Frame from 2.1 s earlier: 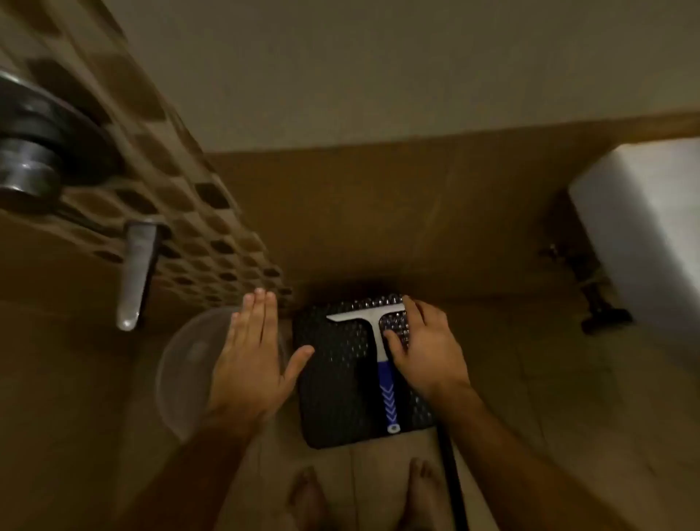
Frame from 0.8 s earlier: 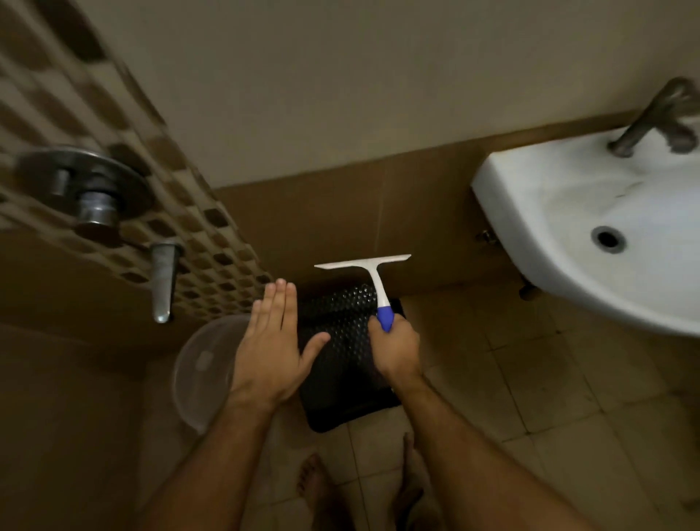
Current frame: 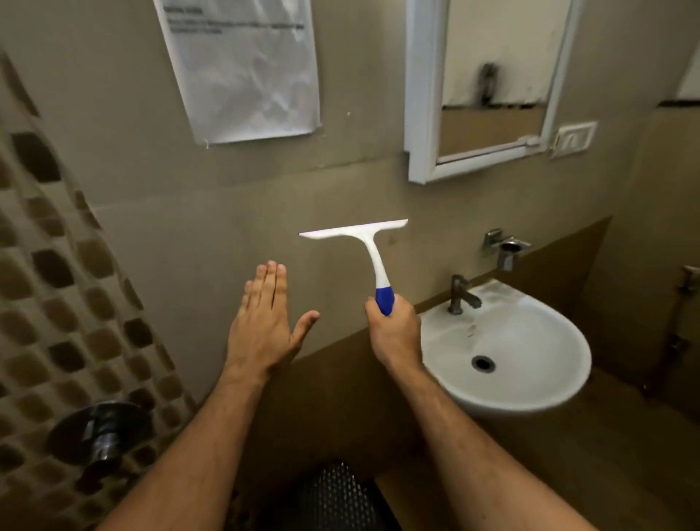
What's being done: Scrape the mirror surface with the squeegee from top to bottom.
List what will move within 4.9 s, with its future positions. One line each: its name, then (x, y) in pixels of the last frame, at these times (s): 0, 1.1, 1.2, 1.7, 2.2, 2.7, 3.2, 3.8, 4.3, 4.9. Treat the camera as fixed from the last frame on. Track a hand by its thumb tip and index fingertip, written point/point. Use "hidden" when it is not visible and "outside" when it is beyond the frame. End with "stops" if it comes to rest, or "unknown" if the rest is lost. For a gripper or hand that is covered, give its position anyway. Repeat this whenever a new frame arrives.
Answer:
white squeegee with blue handle: (381, 274) outside outside outside outside outside outside outside outside outside
left hand: (314, 308)/(277, 264) outside outside outside outside outside outside outside outside outside
right hand: (369, 297)/(372, 308) (560, 42)/(556, 61) (563, 32)/(557, 51) outside outside outside outside outside outside outside

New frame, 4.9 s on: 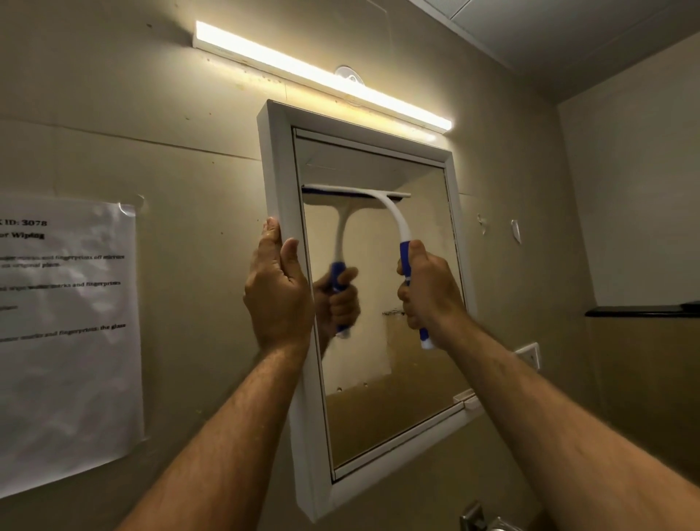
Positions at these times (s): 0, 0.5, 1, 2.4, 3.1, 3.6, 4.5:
white squeegee with blue handle: (404, 228) (399, 233) (411, 258) (410, 289) (413, 321) (416, 333) (414, 300)
left hand: (291, 238)/(273, 217) (290, 238)/(272, 218) (281, 220)/(264, 191) (277, 222)/(266, 198) (272, 239)/(280, 247) (273, 239)/(281, 247) (274, 246)/(281, 250)
right hand: (415, 241)/(397, 270) (410, 244)/(393, 273) (419, 268)/(405, 294) (423, 303)/(405, 334) (425, 339)/(409, 367) (430, 349)/(414, 380) (428, 315)/(407, 348)

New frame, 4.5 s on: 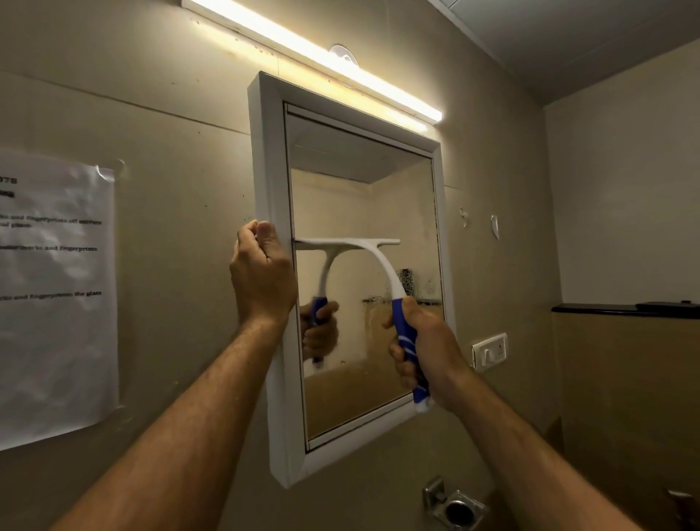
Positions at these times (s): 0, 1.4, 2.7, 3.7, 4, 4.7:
white squeegee with blue handle: (395, 282) (402, 330) (410, 360) (399, 383) (399, 348) (404, 352)
left hand: (260, 221)/(266, 226) (258, 240)/(268, 254) (257, 258)/(273, 273) (255, 258)/(273, 275) stops
right hand: (407, 298)/(385, 328) (420, 350)/(402, 398) (428, 381)/(414, 424) (419, 411)/(387, 433) (420, 376)/(401, 376) (421, 383)/(415, 356)

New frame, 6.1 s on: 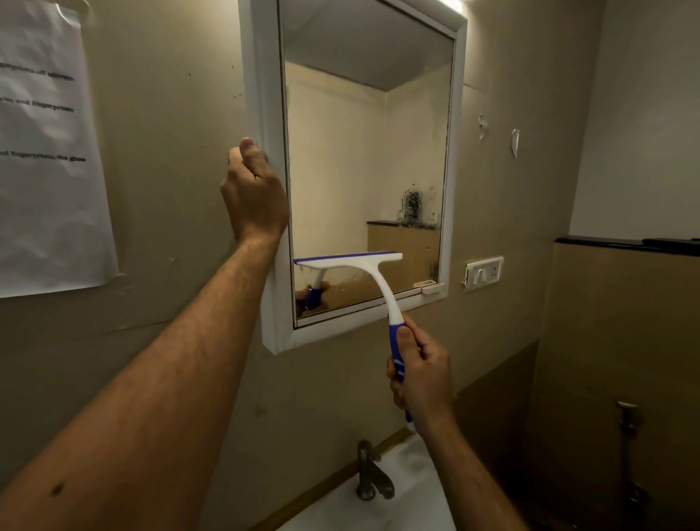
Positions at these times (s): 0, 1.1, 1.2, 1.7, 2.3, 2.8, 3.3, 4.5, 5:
white squeegee with blue handle: (393, 307) (391, 329) (393, 323) (392, 327) (395, 329) (391, 342) (396, 343) (388, 252) (392, 215)
left hand: (241, 144)/(263, 161) (243, 154)/(265, 170) (243, 156)/(264, 172) (247, 181)/(266, 198) (247, 182)/(277, 190) (245, 184)/(274, 190) (247, 184)/(263, 194) (242, 109)/(247, 107) (244, 13)/(246, 21)
right hand: (400, 329)/(397, 315) (401, 351)/(396, 336) (404, 347)/(398, 331) (400, 350)/(395, 334) (407, 350)/(399, 337) (401, 364)/(395, 350) (409, 364)/(401, 352) (395, 270)/(389, 259) (401, 233)/(393, 224)

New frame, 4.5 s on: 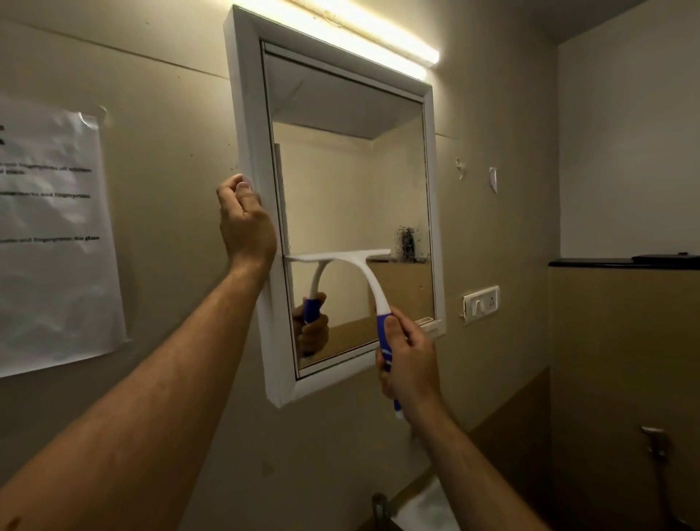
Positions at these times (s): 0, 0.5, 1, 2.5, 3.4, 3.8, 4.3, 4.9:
white squeegee with blue handle: (380, 298) (380, 264) (370, 211) (424, 158) (432, 141) (436, 162) (433, 163) (432, 194)
left hand: (239, 183)/(243, 179) (238, 108)/(239, 111) (230, 120)/(238, 123) (253, 106)/(238, 123) (249, 108)/(244, 128) unknown
right hand: (388, 315)/(382, 305) (390, 280)/(382, 271) (380, 229)/(371, 220) (437, 175)/(431, 179) (440, 167)/(445, 155) (444, 186)/(448, 175) (443, 188)/(445, 176) (442, 222)/(444, 209)

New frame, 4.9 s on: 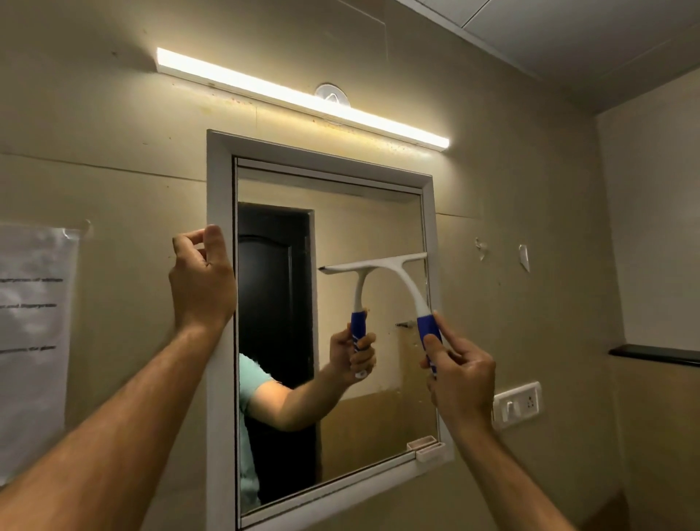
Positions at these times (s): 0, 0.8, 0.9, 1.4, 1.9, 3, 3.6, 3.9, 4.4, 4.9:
white squeegee with blue handle: (419, 301) (421, 303) (421, 313) (423, 322) (423, 328) (425, 349) (417, 355) (421, 414) (429, 418) (424, 412)
left hand: (211, 226)/(207, 234) (218, 227)/(206, 233) (218, 228)/(206, 233) (219, 229)/(205, 233) (214, 233)/(206, 236) (210, 250)/(205, 251) (211, 253)/(205, 255) (211, 256)/(207, 257) (211, 262)/(207, 264) (211, 277)/(204, 270)
right hand: (429, 336)/(435, 317) (432, 340)/(439, 309) (430, 350)/(435, 320) (432, 363)/(438, 331) (432, 371)/(439, 337) (436, 394)/(442, 358) (428, 396)/(433, 357) (429, 461)/(433, 420) (444, 469)/(442, 430) (440, 463)/(440, 426)

